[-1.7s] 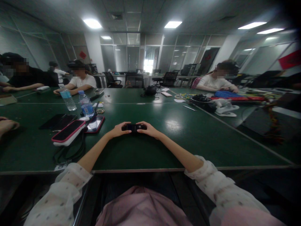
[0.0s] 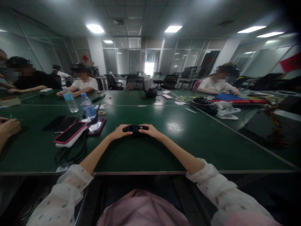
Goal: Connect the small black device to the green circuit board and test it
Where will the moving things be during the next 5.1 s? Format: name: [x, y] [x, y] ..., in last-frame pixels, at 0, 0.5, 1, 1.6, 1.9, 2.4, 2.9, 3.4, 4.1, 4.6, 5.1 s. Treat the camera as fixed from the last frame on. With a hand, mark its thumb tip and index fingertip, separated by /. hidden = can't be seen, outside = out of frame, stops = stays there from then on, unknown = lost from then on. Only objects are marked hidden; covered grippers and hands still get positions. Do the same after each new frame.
small black device cover: [137, 129] [137, 128] [138, 127] [138, 127] [138, 127] [138, 127] [139, 126] [149, 120] [147, 122] stops
right hand: [140, 130]/[138, 126] [140, 129]/[138, 126] [141, 126]/[141, 125] [139, 133]/[141, 124] [140, 133]/[141, 124] [140, 133]/[141, 124] [140, 132]/[142, 124] [149, 122]/[154, 118] [147, 126]/[151, 121] stops

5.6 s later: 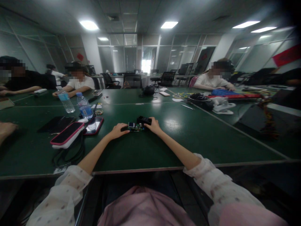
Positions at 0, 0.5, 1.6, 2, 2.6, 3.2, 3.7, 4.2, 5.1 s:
small black device cover: [144, 120] [144, 120] [138, 122] [136, 126] stops
right hand: [145, 124]/[149, 119] [145, 125]/[148, 118] [139, 127]/[140, 119] [138, 132]/[138, 123] [136, 134]/[136, 125] [136, 131]/[136, 125] stops

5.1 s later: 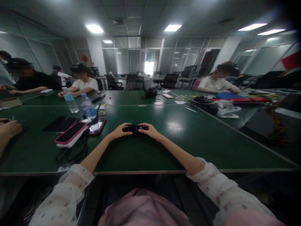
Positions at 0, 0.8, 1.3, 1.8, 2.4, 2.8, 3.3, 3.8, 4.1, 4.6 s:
small black device cover: [137, 129] [137, 127] [138, 126] [138, 127] [148, 117] [143, 123] [143, 123] [141, 125] stops
left hand: [131, 134]/[131, 124] [131, 132]/[131, 124] [130, 130]/[130, 123] [130, 132]/[130, 125] [129, 131]/[130, 124] [130, 131]/[129, 125] [130, 131]/[129, 123] [131, 132]/[129, 122] [130, 130]/[130, 123] [128, 128]/[131, 126]
right hand: [139, 130]/[139, 125] [140, 129]/[140, 125] [140, 131]/[141, 123] [141, 132]/[140, 123] [149, 120]/[152, 114] [147, 127]/[147, 120] [145, 126]/[146, 120] [144, 125]/[143, 122] [143, 127]/[141, 122] [142, 129]/[139, 125]

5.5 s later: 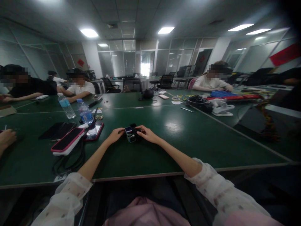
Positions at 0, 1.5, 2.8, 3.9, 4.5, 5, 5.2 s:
left hand: [125, 131]/[127, 130] [124, 136]/[127, 124] [129, 138]/[127, 129] [127, 130]/[130, 129] [129, 134]/[130, 130] [129, 136]/[131, 131] [129, 136]/[131, 131]
right hand: [139, 132]/[137, 128] [141, 134]/[138, 127] [137, 134]/[134, 126] [136, 140]/[134, 130] [135, 136]/[134, 131] stops

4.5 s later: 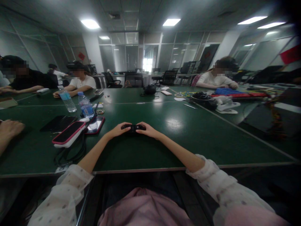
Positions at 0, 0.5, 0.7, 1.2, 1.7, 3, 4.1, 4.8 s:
right hand: [137, 131]/[136, 126] [137, 131]/[136, 126] [137, 131]/[136, 126] [138, 131]/[137, 125] [139, 128]/[138, 123] [138, 128]/[138, 124] [139, 124]/[140, 124] [138, 129]/[139, 121]

